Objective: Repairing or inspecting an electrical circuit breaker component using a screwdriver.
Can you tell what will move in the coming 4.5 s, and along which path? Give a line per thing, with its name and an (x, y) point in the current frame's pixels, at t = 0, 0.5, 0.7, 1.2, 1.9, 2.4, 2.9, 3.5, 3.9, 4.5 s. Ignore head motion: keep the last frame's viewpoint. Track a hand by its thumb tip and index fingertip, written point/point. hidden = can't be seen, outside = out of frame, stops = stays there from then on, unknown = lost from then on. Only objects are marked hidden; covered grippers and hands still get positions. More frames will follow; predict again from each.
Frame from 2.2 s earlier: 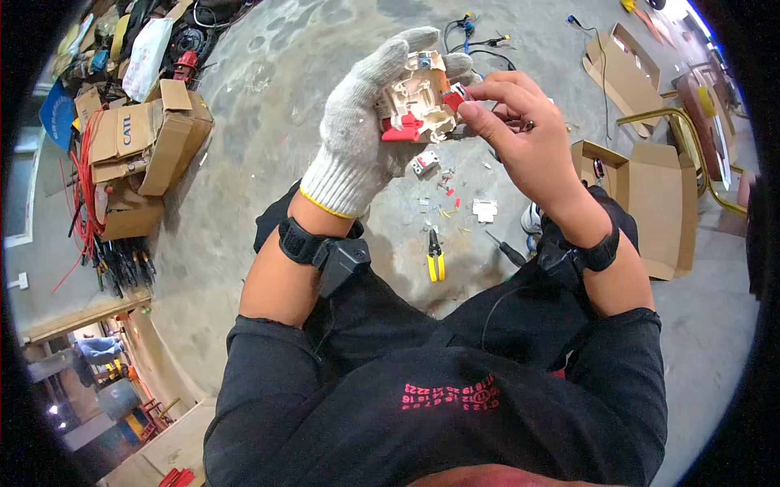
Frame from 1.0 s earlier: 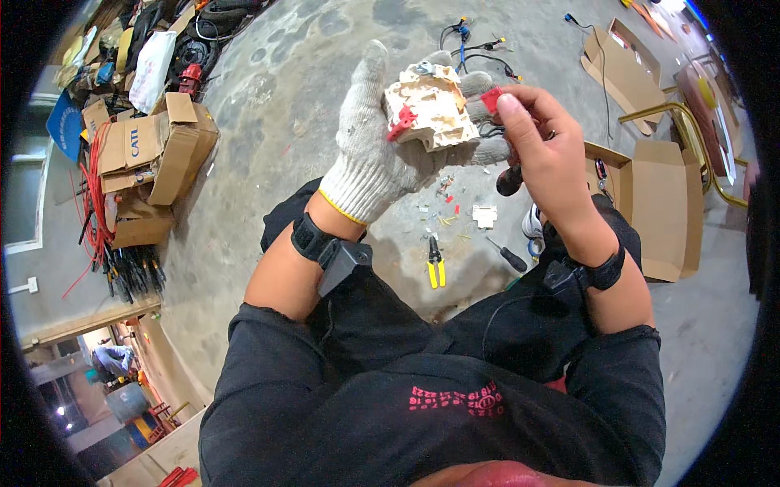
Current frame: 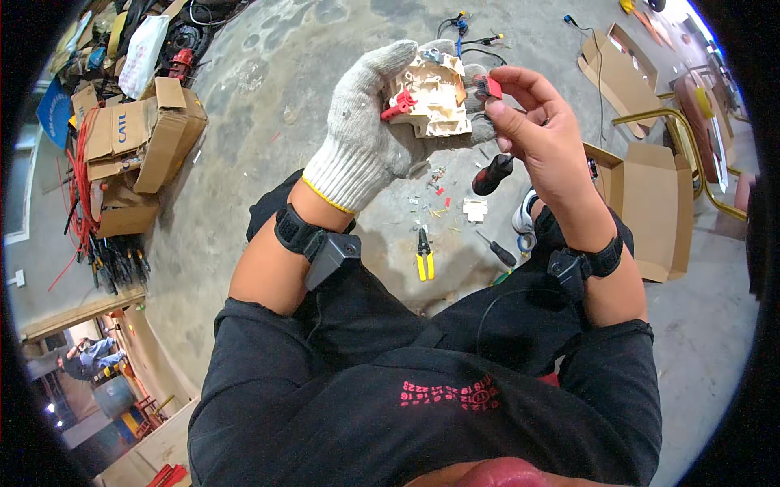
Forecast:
white circuit breaker body with red switch: (429, 95) (432, 101) (431, 102) (434, 105) (425, 95) (414, 73) (382, 89) (404, 98) (385, 87) (406, 124)
red and black handled screwdriver: (492, 175) (491, 176) (490, 173) (501, 170) (498, 171) (490, 236) (476, 246) (444, 221) (434, 171) (500, 133)
small red finned arc chute: (490, 89) (493, 84) (491, 85) (500, 82) (492, 82) (480, 182) (479, 199) (451, 192) hidden hidden
red plastic toggle lever: (397, 107) (403, 114) (403, 115) (399, 124) (396, 108) (392, 84) (366, 93) (390, 101) (360, 103) (382, 167)
left hand: (397, 46)/(457, 53) (402, 54)/(452, 54) (400, 56)/(449, 54) (403, 62)/(458, 46) (391, 48)/(443, 44) (385, 25)/(411, 20) (355, 38)/(377, 39) (379, 48)/(411, 48) (339, 46)/(391, 31) (356, 58)/(433, 63)
right hand: (495, 100)/(489, 77) (510, 83)/(483, 74) (505, 82)/(481, 74) (514, 74)/(492, 74) (502, 70)/(489, 77) (474, 183)/(479, 191) (482, 178)/(472, 194) (448, 190)/(445, 195) (454, 114)/(440, 132) (433, 134)/(445, 123)

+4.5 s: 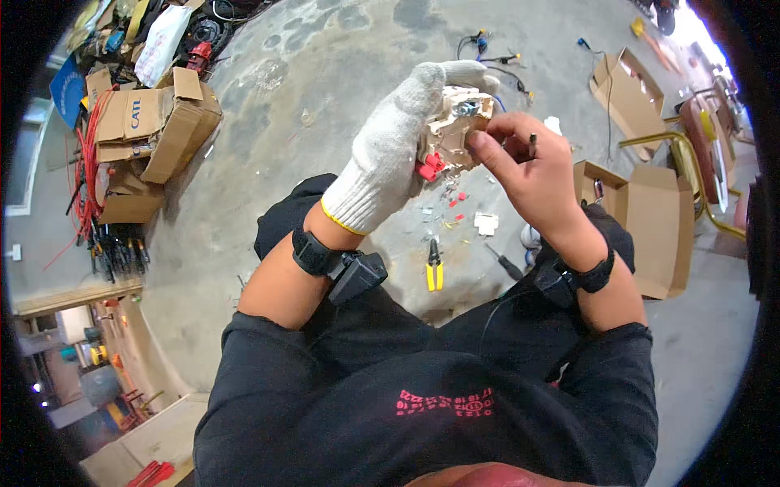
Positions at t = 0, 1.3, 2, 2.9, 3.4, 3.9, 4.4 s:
white circuit breaker body with red switch: (456, 128) (469, 96) (488, 125) hidden hidden (461, 155) (425, 103)
red and black handled screwdriver: (533, 146) (563, 175) (537, 214) (529, 208) (521, 196) (517, 202) (521, 209)
small metal terminal clamp: (467, 108) (517, 136) (524, 130) (506, 114) (508, 127) (512, 116) (496, 141)
red plastic toggle lever: (430, 166) (457, 152) hidden hidden hidden (443, 158) (414, 94)
left hand: (423, 60)/(481, 76) (487, 117)/(477, 60) (523, 137)/(524, 106) (504, 127)/(495, 111) (496, 139)/(488, 120) (478, 100)/(483, 113) (399, 41)/(427, 60)
right hand: (474, 142)/(483, 133) (528, 153)/(530, 153) (516, 153)/(511, 169) (530, 133)/(511, 130) (517, 127)/(502, 122) (529, 117)/(506, 110) (494, 135)/(498, 158)

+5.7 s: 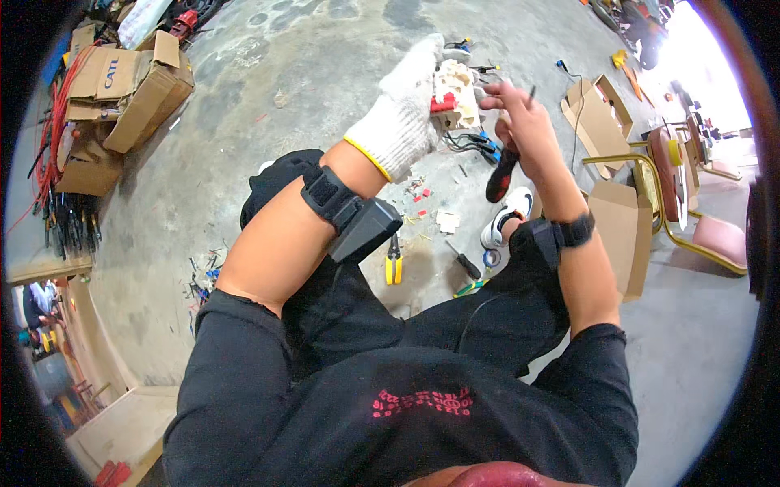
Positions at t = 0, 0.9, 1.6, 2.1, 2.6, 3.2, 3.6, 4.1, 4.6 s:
white circuit breaker body with red switch: (456, 97) (499, 138) (503, 113) (497, 148) (470, 109) (481, 132) (474, 126) (455, 94) (418, 80)
red and black handled screwdriver: (501, 175) (557, 175) (572, 201) (573, 229) (560, 192) (509, 201) (498, 199) (484, 186) (476, 204)
red plastic toggle lever: (444, 103) (503, 141) (521, 161) (514, 192) (510, 166) (514, 150) (513, 145) (495, 131) (458, 154)
left hand: (433, 43)/(466, 60) (517, 105)/(514, 101) (514, 199)/(519, 54) (517, 190)/(504, 122) (497, 131)/(467, 70) (472, 74)/(487, 106) (458, 59)/(481, 97) (418, 35)/(475, 65) (346, 65)/(387, 74)
right hand: (501, 84)/(485, 90) (508, 149)/(519, 130) (514, 175)/(526, 144) (514, 205)/(518, 182) (517, 174)/(511, 155) (523, 152)/(509, 136) (523, 145)/(502, 130) (506, 125)/(488, 125) (454, 159)/(453, 154)

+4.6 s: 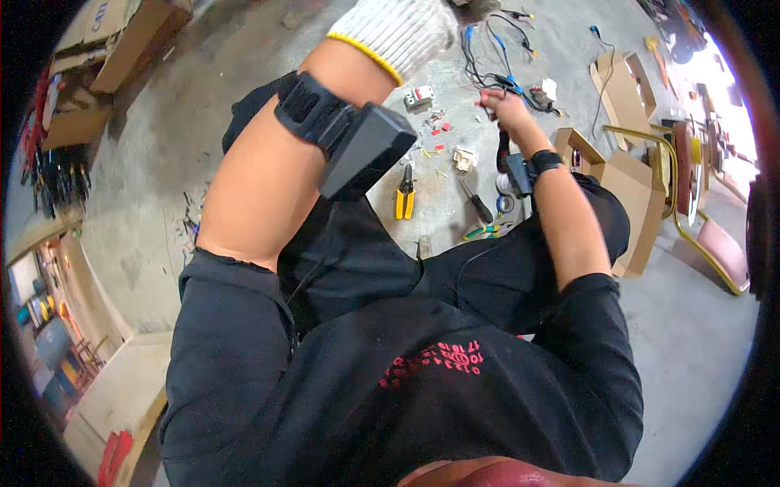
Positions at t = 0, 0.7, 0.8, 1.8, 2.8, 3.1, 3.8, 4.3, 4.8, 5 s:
white circuit breaker body with red switch: (485, 6) outside outside (570, 14) (600, 36) (601, 46) (566, 48) (579, 52) (586, 54) (596, 48)
red and black handled screwdriver: (502, 149) (436, 185) (446, 173) (585, 83) (608, 89) (615, 111) (598, 137) (607, 135) (598, 127) (604, 121)
red plastic toggle lever: (490, 94) (431, 132) (442, 130) hidden hidden hidden hidden hidden hidden hidden
left hand: outside outside outside (594, 13)/outside outside (611, 21)/(588, 7) (550, 29)/(550, 29) (570, 28)/(566, 41) (606, 40)/(583, 22) (623, 27)/(601, 15)
right hand: (485, 98)/(483, 94) (435, 127)/(429, 134) (444, 115)/(436, 123) (569, 52)/(550, 75) (597, 58)/(596, 71) (592, 84)/(594, 88) (559, 106)/(585, 99) (574, 106)/(593, 107) (561, 107)/(583, 100) (570, 98)/(578, 91)

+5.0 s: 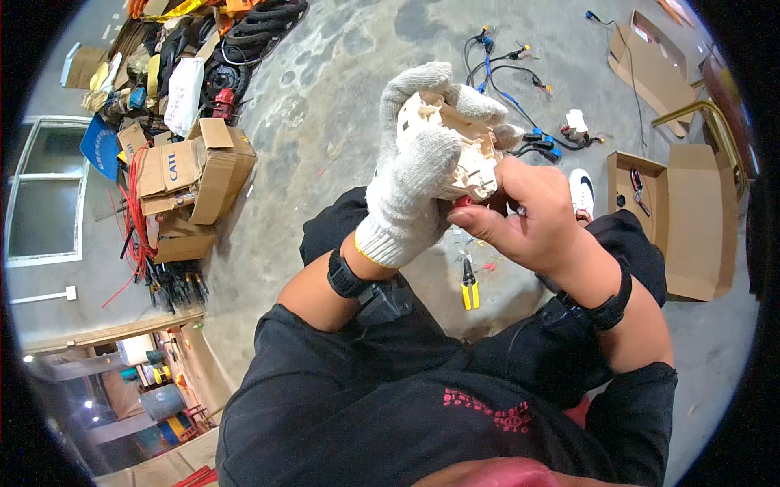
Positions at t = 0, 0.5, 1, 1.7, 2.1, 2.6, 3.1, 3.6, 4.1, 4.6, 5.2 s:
white circuit breaker body with red switch: (456, 146) (438, 136) (482, 190) (453, 234) (451, 190) (429, 198) (422, 171) (428, 170) (431, 175) (427, 191) (465, 205)
white plastic breaker casing half: hidden hidden hidden (496, 243) (489, 211) (496, 197) (526, 183) (541, 191) (543, 197) (541, 193) (517, 174)
red and black handled screwdriver: (520, 211) (552, 183) (528, 259) (515, 275) (508, 284) (506, 284) (514, 280) (516, 277) (517, 283) (514, 286) (520, 279)
left hand: (431, 120)/(454, 86) (406, 145)/(441, 59) (505, 244)/(513, 144) (475, 282)/(504, 202) (480, 226)/(497, 171) (433, 151)/(468, 124) (387, 137)/(448, 94) (375, 101)/(465, 86) (389, 106)/(475, 90) (394, 131)/(472, 98) (498, 215)/(501, 158)
right hand: (451, 224)/(480, 195) (495, 168)/(498, 174) (483, 183)/(471, 164) (476, 256)/(468, 220) (487, 184)/(480, 234) (520, 140)/(467, 196) (562, 123)/(479, 185) (586, 127)/(487, 185) (589, 131)/(492, 191) (580, 127)/(484, 199) (549, 129)/(488, 167)

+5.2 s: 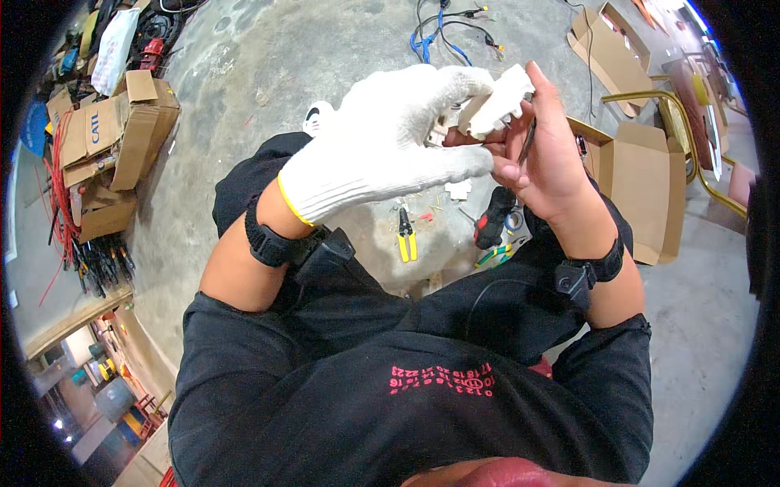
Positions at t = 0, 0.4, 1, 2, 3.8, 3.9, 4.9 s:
white circuit breaker body with red switch: (439, 129) (398, 156) (401, 145) (401, 162) (402, 174) stops
white plastic breaker casing half: (497, 102) (476, 67) (475, 67) (480, 89) (482, 98) (481, 99) (473, 93)
red and black handled screwdriver: (494, 218) (509, 195) (510, 185) (531, 162) (515, 183) stops
left hand: (477, 142)/(484, 82) (457, 87)/(454, 87) (451, 72)/(458, 78) (461, 100)/(455, 99) (474, 100)/(464, 103) (477, 100)/(466, 102) (467, 92)/(461, 108)
right hand: (535, 65)/(460, 95) (554, 66)/(481, 105) (504, 86)/(487, 89) (525, 78)/(506, 108) (498, 101)/(501, 127) (499, 101)/(501, 128) (510, 87)/(489, 94)

